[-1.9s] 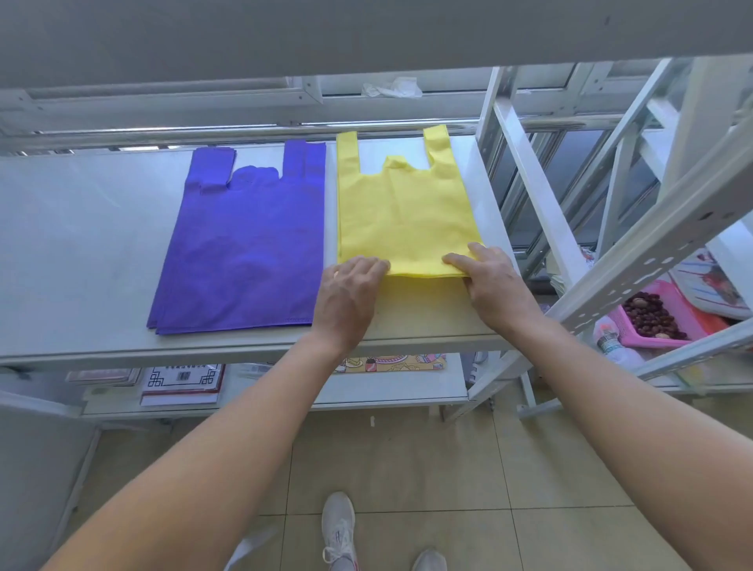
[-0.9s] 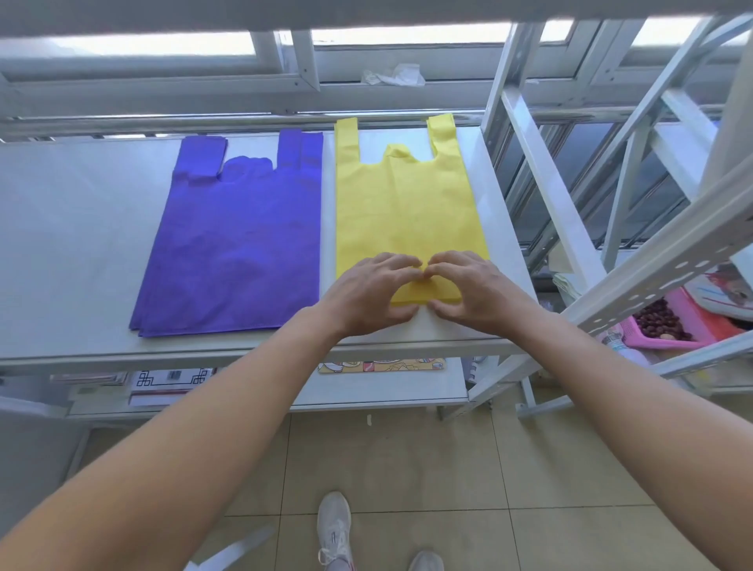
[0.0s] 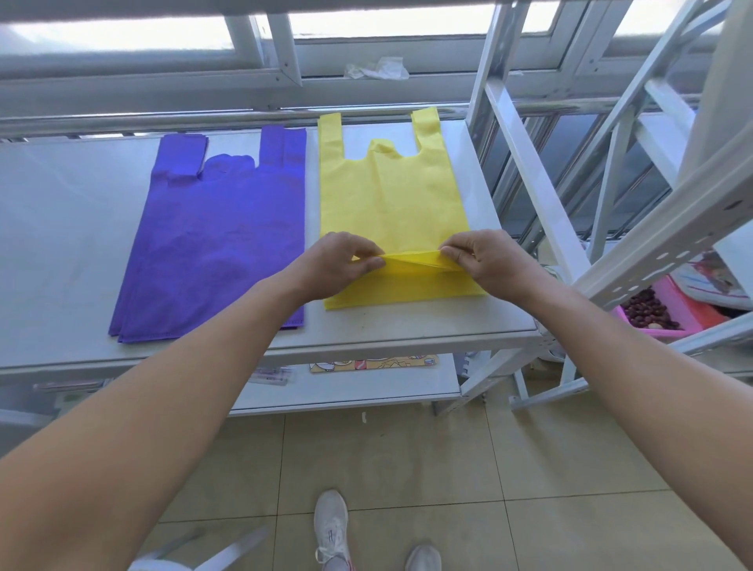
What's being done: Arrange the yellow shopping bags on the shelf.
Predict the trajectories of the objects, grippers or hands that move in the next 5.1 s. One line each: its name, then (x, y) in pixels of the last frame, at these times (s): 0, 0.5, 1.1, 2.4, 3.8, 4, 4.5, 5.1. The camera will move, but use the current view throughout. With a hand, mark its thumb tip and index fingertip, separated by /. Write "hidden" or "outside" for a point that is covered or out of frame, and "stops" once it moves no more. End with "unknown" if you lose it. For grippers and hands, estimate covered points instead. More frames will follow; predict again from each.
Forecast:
stack of yellow shopping bags: (392, 217) (392, 217) (392, 221) (404, 231) (404, 247) (404, 241) (406, 241) (406, 248)
left hand: (379, 259)/(382, 261) (379, 288)/(385, 273) (379, 305)/(380, 297) (334, 285)/(324, 291) (357, 132)/(364, 136) (357, 119)/(365, 121) (362, 114)/(359, 127) (339, 150)/(329, 144)
right hand: (446, 249)/(443, 258) (441, 285)/(441, 273) (459, 291)/(443, 271) (455, 287)/(484, 294) (428, 144)/(428, 142) (428, 119)/(418, 117) (431, 105)/(417, 112) (453, 146)/(458, 142)

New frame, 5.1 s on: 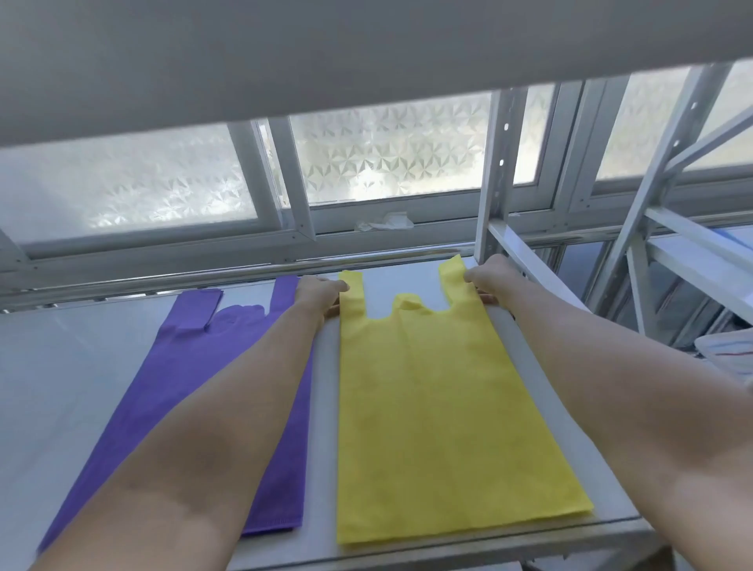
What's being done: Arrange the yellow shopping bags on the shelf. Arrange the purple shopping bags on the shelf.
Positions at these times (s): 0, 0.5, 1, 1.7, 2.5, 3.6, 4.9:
stack of yellow shopping bags: (431, 393) (430, 394) (432, 395) (426, 377) stops
stack of purple shopping bags: (200, 379) (200, 379) (200, 379) (200, 379) (200, 379) (140, 462) (192, 448)
left hand: (349, 293)/(339, 288) (364, 298)/(351, 281) (388, 301)/(361, 285) (379, 378)/(369, 352) (223, 438)/(217, 413) (80, 496)/(46, 461) (147, 448)/(119, 421)
right hand: (466, 280)/(470, 277) (450, 290)/(455, 270) (423, 296)/(447, 272) (464, 375)/(472, 356) (367, 408)/(385, 366) (221, 471)/(231, 470) (258, 361)/(303, 345)

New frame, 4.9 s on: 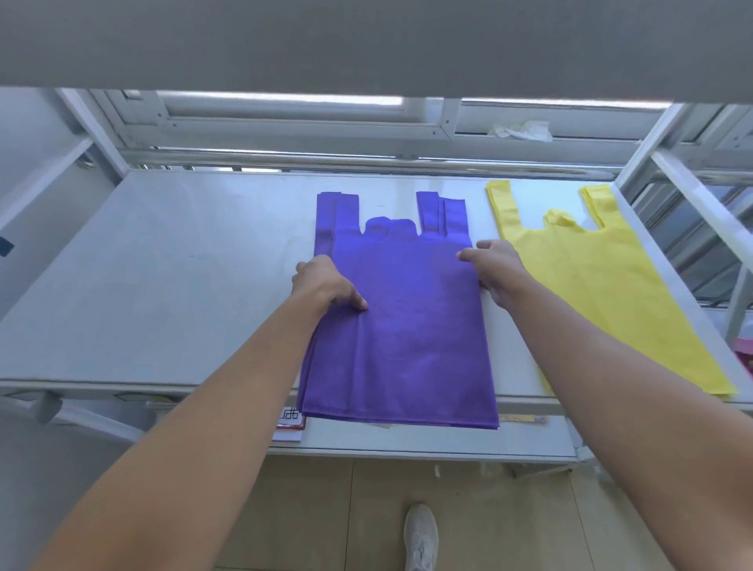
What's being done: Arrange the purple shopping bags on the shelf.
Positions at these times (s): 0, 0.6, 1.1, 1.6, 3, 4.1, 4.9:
stack of purple shopping bags: (400, 312) (399, 312) (400, 315) (391, 306) (389, 306) (389, 309) (386, 303)
left hand: (370, 306)/(331, 283) (369, 225)/(349, 216) (347, 238)/(357, 226) (342, 213)/(337, 212) (316, 217)/(323, 197) (330, 224)/(313, 198) (334, 238)/(306, 223)
right hand: (456, 252)/(477, 244) (446, 236)/(445, 228) (458, 236)/(450, 221) (426, 202)/(422, 204) (440, 220)/(428, 214) (419, 224)/(433, 202) (432, 252)/(458, 229)

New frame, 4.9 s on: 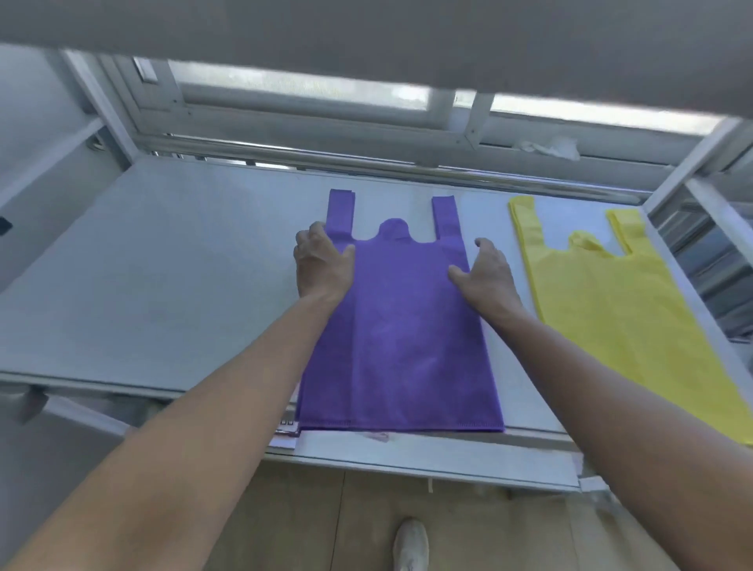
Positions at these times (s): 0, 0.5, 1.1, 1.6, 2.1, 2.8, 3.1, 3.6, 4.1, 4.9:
stack of purple shopping bags: (398, 317) (394, 314) (393, 313) (404, 305) (415, 295) (414, 299) stops
left hand: (349, 244)/(320, 226) (325, 339)/(306, 319) (338, 395)/(354, 389) (301, 395)/(330, 370) (351, 386)/(350, 346) (352, 379)/(348, 356) (355, 262)/(333, 257) (370, 218)/(355, 209) (389, 216)/(370, 194) (369, 310)/(345, 278)
right hand: (452, 267)/(480, 244) (452, 379)/(478, 347) (436, 415)/(425, 393) (486, 410)/(456, 387) (499, 410)/(468, 365) (481, 409)/(474, 369) (485, 290)/(498, 273) (451, 225)/(473, 213) (442, 225)/(463, 208) (432, 314)/(463, 279)

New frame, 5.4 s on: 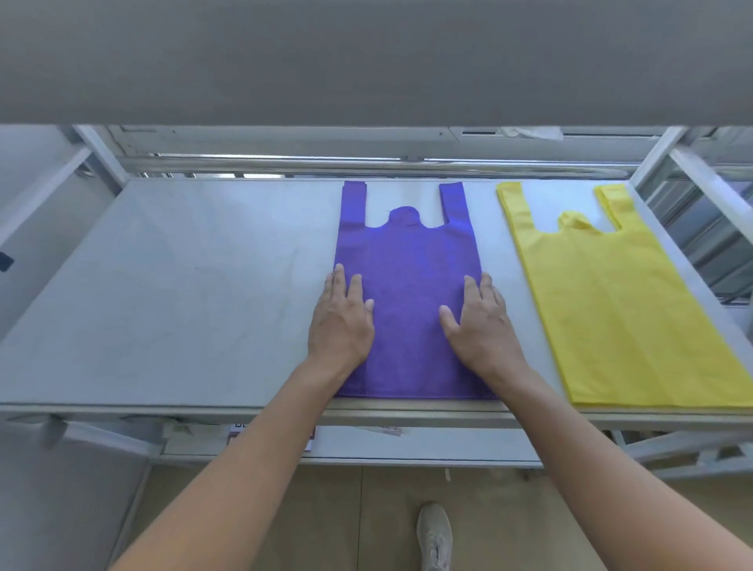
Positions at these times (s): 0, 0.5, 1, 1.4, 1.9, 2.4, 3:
left hand: (366, 297)/(352, 271) (360, 302)/(348, 276) (357, 300)/(344, 274) (373, 271)/(361, 253) (394, 235)/(384, 229) (389, 231)/(383, 222) (383, 235)/(361, 213)
right hand: (445, 306)/(473, 277) (445, 309)/(471, 278) (444, 306)/(471, 274) (437, 282)/(460, 251) (423, 240)/(440, 225) (423, 239)/(432, 229) (426, 240)/(445, 215)

